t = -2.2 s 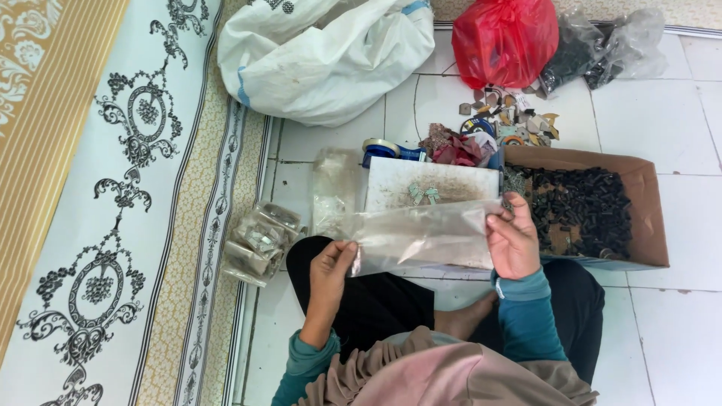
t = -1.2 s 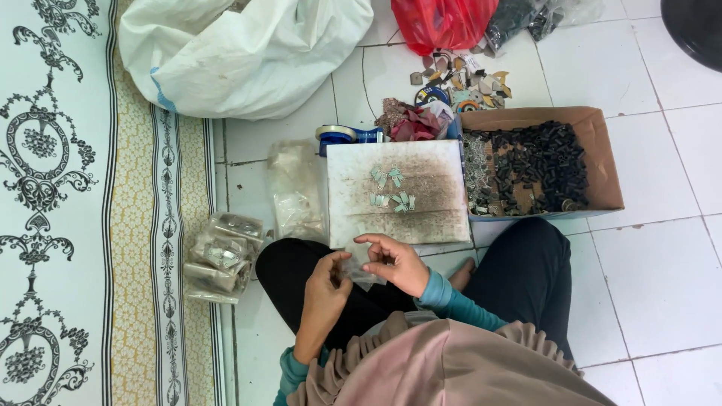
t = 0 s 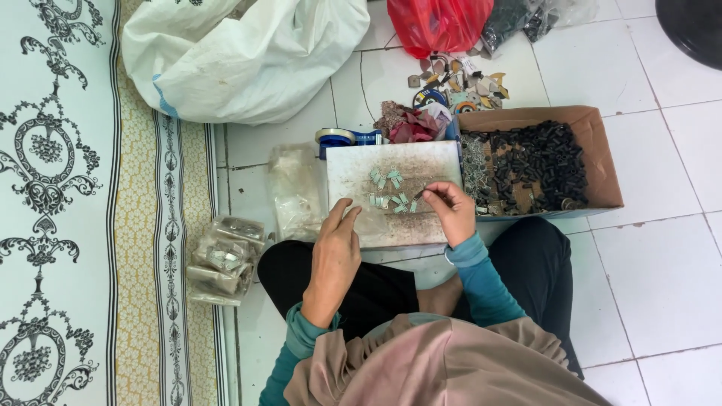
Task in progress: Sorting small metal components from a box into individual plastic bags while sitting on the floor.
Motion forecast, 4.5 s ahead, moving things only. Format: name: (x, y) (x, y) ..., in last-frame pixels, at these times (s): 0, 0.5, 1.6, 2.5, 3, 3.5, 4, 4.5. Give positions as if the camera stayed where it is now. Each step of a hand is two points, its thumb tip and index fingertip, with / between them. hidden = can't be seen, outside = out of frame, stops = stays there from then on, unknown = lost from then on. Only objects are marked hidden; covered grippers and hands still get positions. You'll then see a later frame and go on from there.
clear plastic bag: (363, 229) (365, 220) (353, 217) (352, 219) (338, 216) (342, 222) (354, 220) (351, 213)
left hand: (350, 230)/(360, 207) (346, 222)/(353, 194) (334, 222)/(339, 191) (335, 226)/(341, 195) (319, 227)/(323, 194) (320, 232)/(328, 200) (334, 227)/(341, 196) (331, 224)/(335, 191)
right hand: (424, 194)/(426, 188) (411, 185)/(410, 175) (387, 184)/(382, 174) (381, 181)/(385, 176) (379, 176)/(378, 167) (385, 206)/(389, 193) (401, 193)/(403, 191) (389, 174)/(393, 168)

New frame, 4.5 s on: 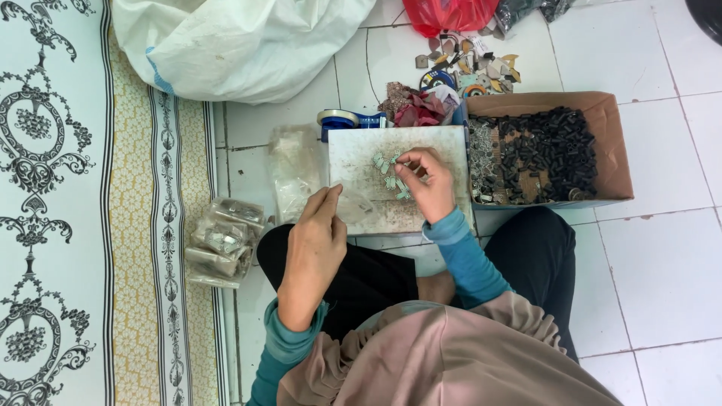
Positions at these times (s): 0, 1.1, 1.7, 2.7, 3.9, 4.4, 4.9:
clear plastic bag: (355, 209) (366, 212) (360, 217) (364, 206) (365, 212) (371, 208) (371, 204)
left hand: (334, 220)/(339, 185) (350, 217)/(355, 186) (338, 218)/(345, 187) (343, 216)/(349, 188) (344, 220)/(350, 183) (351, 214)/(356, 179) (352, 210)/(357, 176)
right hand: (395, 167)/(399, 160) (375, 207)/(377, 194) (391, 190)/(393, 178) (399, 183)/(403, 178) (391, 188)/(393, 184) (394, 174)/(401, 170) (384, 192)/(381, 178)

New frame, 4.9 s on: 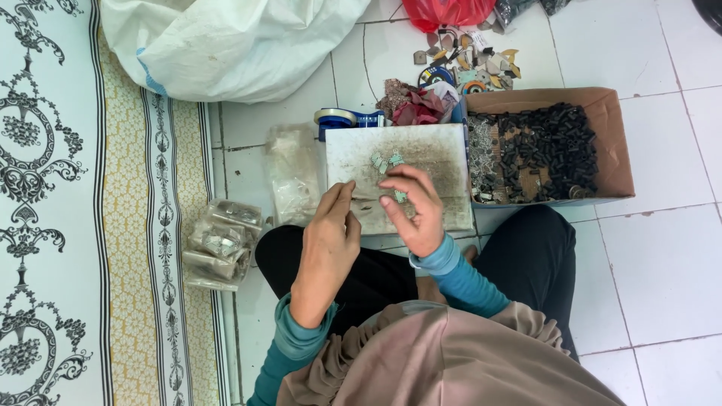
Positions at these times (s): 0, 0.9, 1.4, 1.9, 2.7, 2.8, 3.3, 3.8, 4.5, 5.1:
right hand: (380, 195)/(378, 181) (408, 184)/(405, 181) (375, 208)/(372, 200) (400, 198)/(406, 184) (413, 195)/(409, 190) (418, 192)/(415, 186) (385, 199)/(385, 184) (408, 196)/(412, 180) (414, 195)/(415, 191) (412, 189)/(415, 185)

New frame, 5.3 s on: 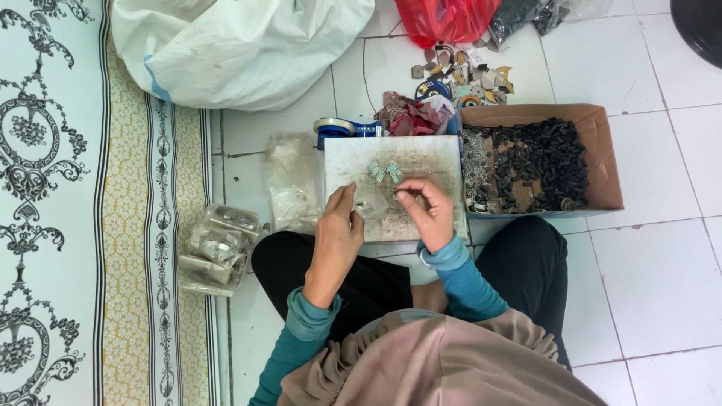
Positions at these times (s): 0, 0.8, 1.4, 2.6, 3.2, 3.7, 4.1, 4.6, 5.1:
right hand: (394, 192)/(395, 185) (399, 203)/(400, 196) (398, 198)/(405, 197) (407, 201)/(409, 187) (406, 199)/(407, 199) (404, 207)/(410, 204) (402, 199)/(407, 196) (410, 197)/(418, 189) (408, 200)/(416, 200)

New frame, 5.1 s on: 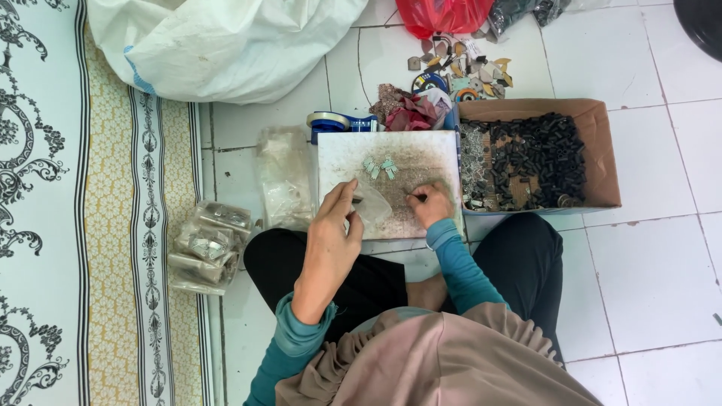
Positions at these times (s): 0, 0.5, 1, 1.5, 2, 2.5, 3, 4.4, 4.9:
bunch of small pale green metal pieces: (380, 167) (380, 167) (380, 167) (380, 170) (396, 187) stops
left hand: (352, 211)/(357, 177) (354, 213)/(357, 179) (344, 221)/(345, 178) (341, 220)/(342, 183) (345, 209)/(348, 176) (349, 208)/(354, 176) (355, 209)/(358, 174) (357, 214)/(361, 179) (362, 210)/(365, 176)
right hand: (406, 197)/(414, 196) (401, 183)/(406, 179) (411, 167)/(410, 159) (373, 177)/(370, 161) (406, 191)/(398, 185) (414, 192)/(410, 185) (387, 190)/(386, 177) (417, 193)/(421, 189) (391, 205)/(393, 197)

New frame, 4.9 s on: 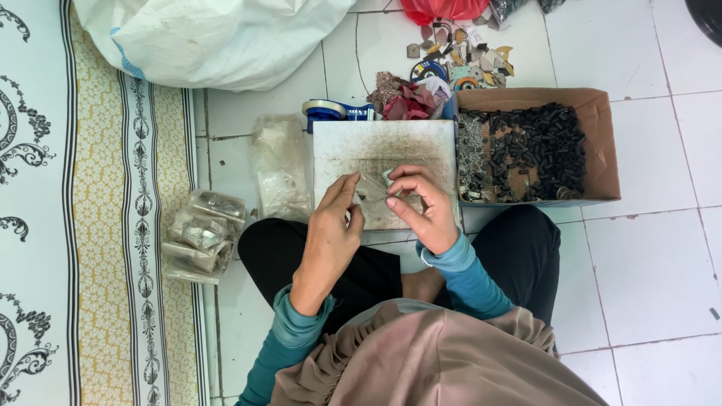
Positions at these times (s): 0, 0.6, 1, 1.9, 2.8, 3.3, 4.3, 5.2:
left hand: (355, 205)/(358, 170) (346, 207)/(349, 174) (347, 207)/(349, 168) (357, 192)/(359, 158) (350, 200)/(350, 159) (349, 200)/(350, 160) (340, 199)/(347, 170) (355, 201)/(356, 171)
right hand: (385, 199)/(388, 191) (390, 178)/(398, 168) (390, 178)/(397, 177) (386, 177)/(392, 166) (385, 180)/(398, 176) (388, 181)/(398, 174) (383, 173)/(395, 172) (390, 180)/(394, 171)

